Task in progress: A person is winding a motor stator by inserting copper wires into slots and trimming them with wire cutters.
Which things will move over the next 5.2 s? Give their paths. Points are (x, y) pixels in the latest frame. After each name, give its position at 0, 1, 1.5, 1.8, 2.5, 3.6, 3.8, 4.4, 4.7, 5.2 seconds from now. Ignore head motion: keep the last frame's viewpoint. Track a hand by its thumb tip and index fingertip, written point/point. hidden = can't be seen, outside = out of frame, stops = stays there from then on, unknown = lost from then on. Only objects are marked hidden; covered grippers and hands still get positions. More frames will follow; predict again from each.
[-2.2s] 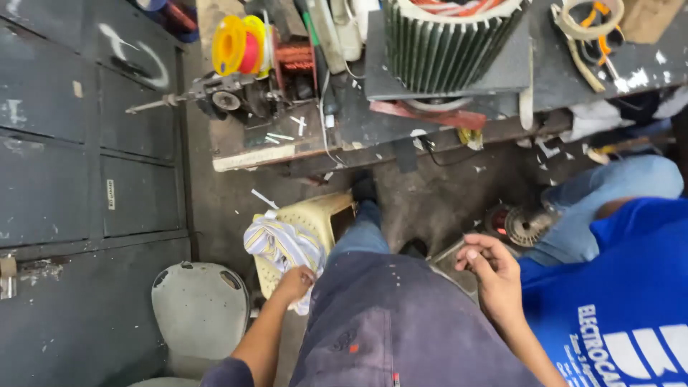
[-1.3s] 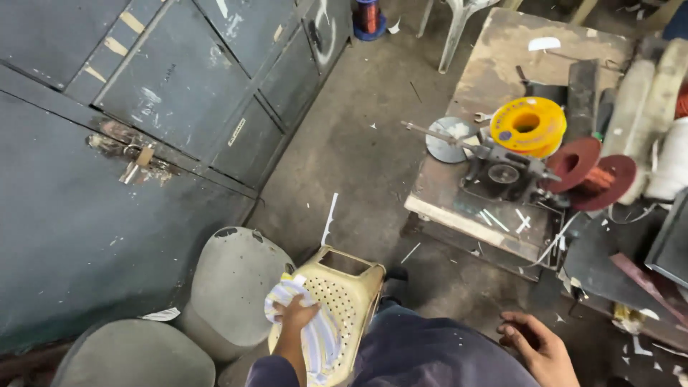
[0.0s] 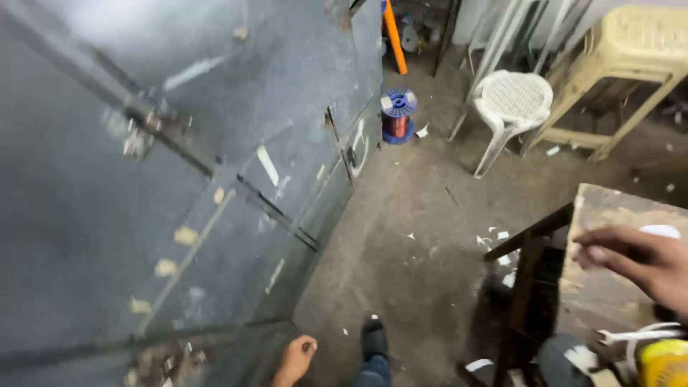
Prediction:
large blue spool of copper wire: (398, 116) (398, 116) (398, 116) (398, 116) (475, 63) outside outside outside outside outside
left hand: (314, 347)/(318, 351) (412, 134)/(408, 140) unknown
right hand: (598, 265)/(580, 253) (540, 123)/(532, 123) unknown

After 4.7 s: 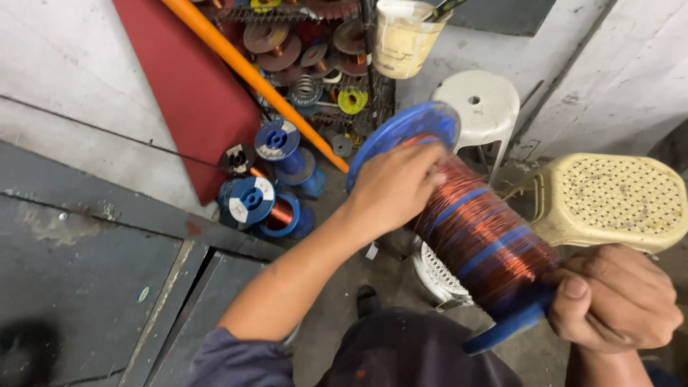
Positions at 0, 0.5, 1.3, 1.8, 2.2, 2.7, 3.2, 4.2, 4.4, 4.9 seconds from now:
large blue spool of copper wire: (471, 226) (474, 213) (479, 242) (485, 267) (486, 273) (489, 266) stops
length of copper wire: hidden (436, 215) hidden hidden hidden hidden (383, 221) (366, 254) (392, 271) (437, 245)
left hand: (441, 177)/(437, 167) (415, 247)/(421, 249) (340, 275)/(350, 290) (470, 289)/(475, 289) (570, 220)/(580, 219) (358, 121)/(357, 118) (287, 141)/(287, 140) (296, 217)/(298, 219) (319, 233)/(316, 235) (428, 226)/(425, 234)
right hand: (572, 275)/(551, 275) (624, 239)/(583, 256) (532, 233)/(530, 251) (533, 292)/(517, 298) (519, 294)/(507, 303) (437, 236)/(430, 228) (449, 270)/(445, 271) (448, 299)/(443, 300) (498, 325)/(487, 320) (553, 263)/(548, 265)

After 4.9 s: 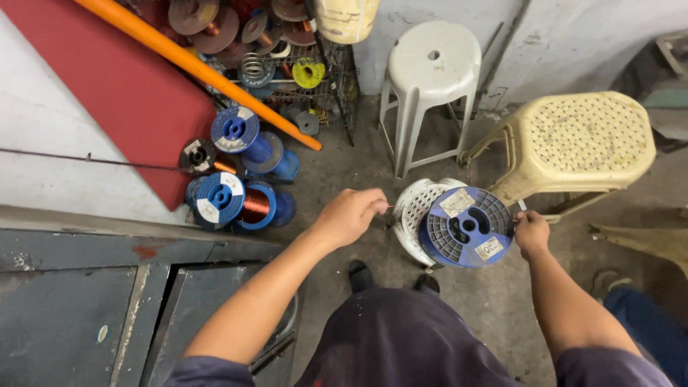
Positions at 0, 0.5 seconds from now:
length of copper wire: (406, 215) (364, 244)
left hand: (385, 203)/(384, 211) (296, 229)/(296, 235)
right hand: (523, 211)/(519, 214) (488, 260)/(502, 250)

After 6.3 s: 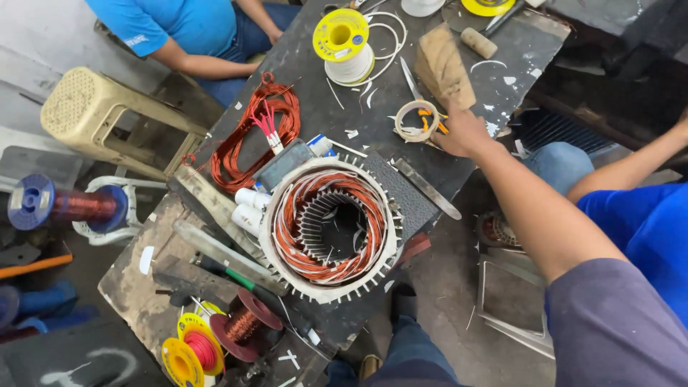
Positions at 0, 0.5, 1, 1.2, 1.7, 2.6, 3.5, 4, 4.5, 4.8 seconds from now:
orange-handled scissors: (421, 105) (285, 242) outside outside outside (108, 276) (52, 251) (137, 353) outside outside
right hand: (430, 138)/(445, 99) (404, 125)/(390, 111) outside outside outside (105, 279)/(118, 267) (49, 262)/(63, 251) unknown

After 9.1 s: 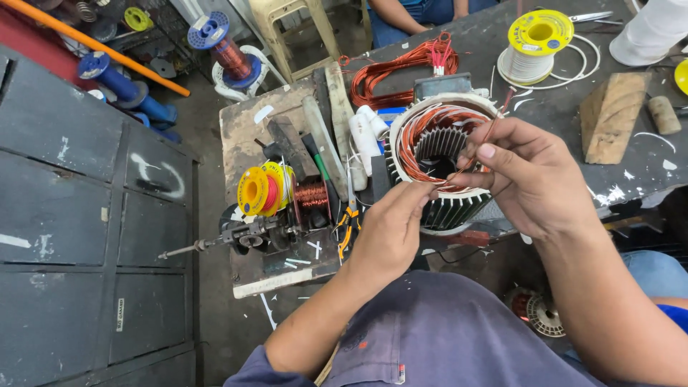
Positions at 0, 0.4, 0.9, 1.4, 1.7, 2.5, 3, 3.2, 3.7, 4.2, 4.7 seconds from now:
length of copper wire: (464, 163) (440, 186) (504, 196) (465, 214) (463, 199) (418, 195) (417, 211) (421, 213) (427, 219) (434, 228) (437, 229)
left hand: (419, 201)/(437, 188) (433, 200)/(431, 194) (390, 252)/(397, 263) (355, 263)/(365, 273) (359, 273)/(369, 286) (403, 206)/(417, 209) (386, 220)/(398, 219) (388, 225)/(399, 223) (397, 230)/(408, 238) (404, 239)/(413, 247) (419, 235)/(426, 239)
right hand: (479, 151)/(477, 143) (454, 175)/(460, 169) (656, 72)/(627, 85) (633, 81)/(632, 86) (615, 90)/(605, 72) (443, 163)/(447, 166) (474, 197)/(436, 183) (463, 205)/(441, 191) (470, 225)/(448, 199) (488, 223)/(456, 209) (469, 232)/(448, 217)

